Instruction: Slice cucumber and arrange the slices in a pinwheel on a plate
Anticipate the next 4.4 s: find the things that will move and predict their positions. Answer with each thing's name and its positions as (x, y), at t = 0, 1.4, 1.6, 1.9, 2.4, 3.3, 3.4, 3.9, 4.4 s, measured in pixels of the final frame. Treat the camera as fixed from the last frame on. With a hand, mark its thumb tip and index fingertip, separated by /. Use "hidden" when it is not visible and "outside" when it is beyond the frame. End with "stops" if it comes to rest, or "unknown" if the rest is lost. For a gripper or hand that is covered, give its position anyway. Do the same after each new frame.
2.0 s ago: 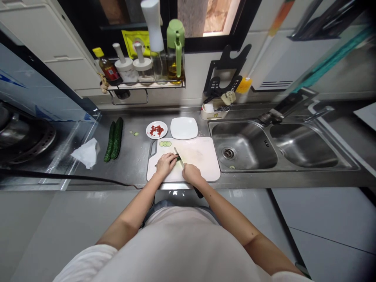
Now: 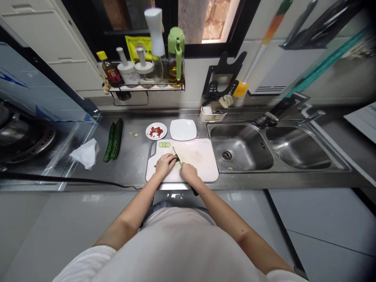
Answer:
kitchen knife with black handle: (180, 162) (185, 171) (184, 168) (181, 163) (188, 162) (195, 165) (196, 166) (203, 169) (201, 169)
thin cucumber slice: hidden hidden hidden hidden hidden (181, 158) (182, 160) (169, 148) (170, 145)
left hand: (175, 159)/(177, 157) (175, 160)/(177, 157) (175, 160)/(177, 157) (175, 159)/(177, 157) (175, 160)/(176, 156) (181, 158)/(181, 156) (180, 157)/(181, 156) (168, 147)/(168, 147) (167, 144)/(168, 141)
right hand: (183, 169)/(182, 167) (189, 177)/(187, 176) (186, 173)/(185, 172) (184, 168)/(184, 167) (191, 168)/(190, 166) (198, 171)/(198, 161) (200, 172)/(199, 163) (207, 175)/(207, 167) (206, 175)/(205, 168)

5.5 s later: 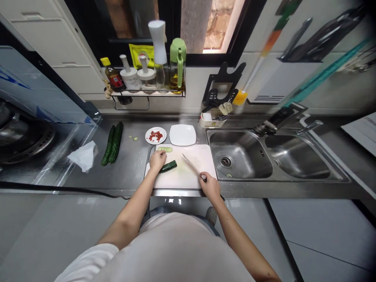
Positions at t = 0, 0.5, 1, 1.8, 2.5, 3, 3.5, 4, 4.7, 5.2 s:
kitchen knife with black handle: (197, 172) (195, 170) (185, 169) (184, 172) (183, 175) (184, 176) (181, 171) (182, 175) (182, 175) (180, 170)
left hand: (165, 154)/(166, 152) (167, 163)/(168, 161) (173, 165)/(175, 163) stops
right hand: (201, 176)/(200, 174) (197, 174)/(196, 173) (187, 172)/(187, 172) unknown

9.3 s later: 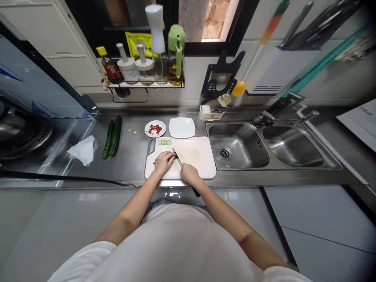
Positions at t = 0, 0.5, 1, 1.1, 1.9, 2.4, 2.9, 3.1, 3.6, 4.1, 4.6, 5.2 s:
kitchen knife with black handle: (181, 164) (184, 170) (186, 168) (188, 168) (192, 166) (196, 167) (199, 166) (199, 166) (198, 165) (198, 165) (197, 164) (193, 161)
thin cucumber slice: hidden hidden hidden hidden (178, 157) (178, 155) (172, 144) stops
left hand: (174, 156)/(176, 155) (174, 156)/(175, 155) (174, 157)/(176, 153) (174, 157)/(175, 152) (178, 157)/(177, 154) (176, 154)/(176, 154) (170, 145)/(170, 144) (169, 143)/(170, 142) (169, 142)/(170, 142) (172, 143)/(171, 142) (168, 148)/(168, 146) (171, 155)/(172, 154)
right hand: (184, 170)/(182, 168) (187, 174)/(186, 173) (190, 172)/(188, 171) (191, 171)/(189, 170) (196, 171)/(196, 161) (200, 172)/(200, 163) (203, 171)/(203, 163) (203, 172)/(203, 163) (202, 171)/(201, 163) (202, 170)/(201, 163) (201, 170)/(200, 162) (196, 164)/(195, 163)

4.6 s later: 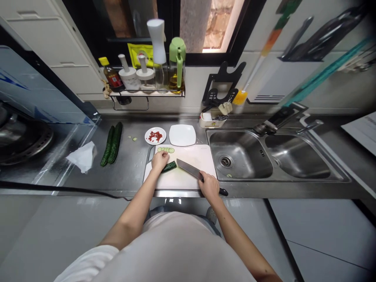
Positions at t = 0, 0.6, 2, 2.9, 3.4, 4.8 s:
kitchen knife with black handle: (197, 174) (193, 170) (182, 170) (183, 177) (179, 169) (180, 172)
left hand: (168, 155)/(168, 154) (171, 164)/(171, 163) (173, 166)/(175, 164) stops
right hand: (201, 180)/(200, 172) (196, 174)/(194, 172) (184, 174)/(184, 174) (186, 181)/(185, 181) (183, 174)/(181, 173) (183, 178)/(182, 178)

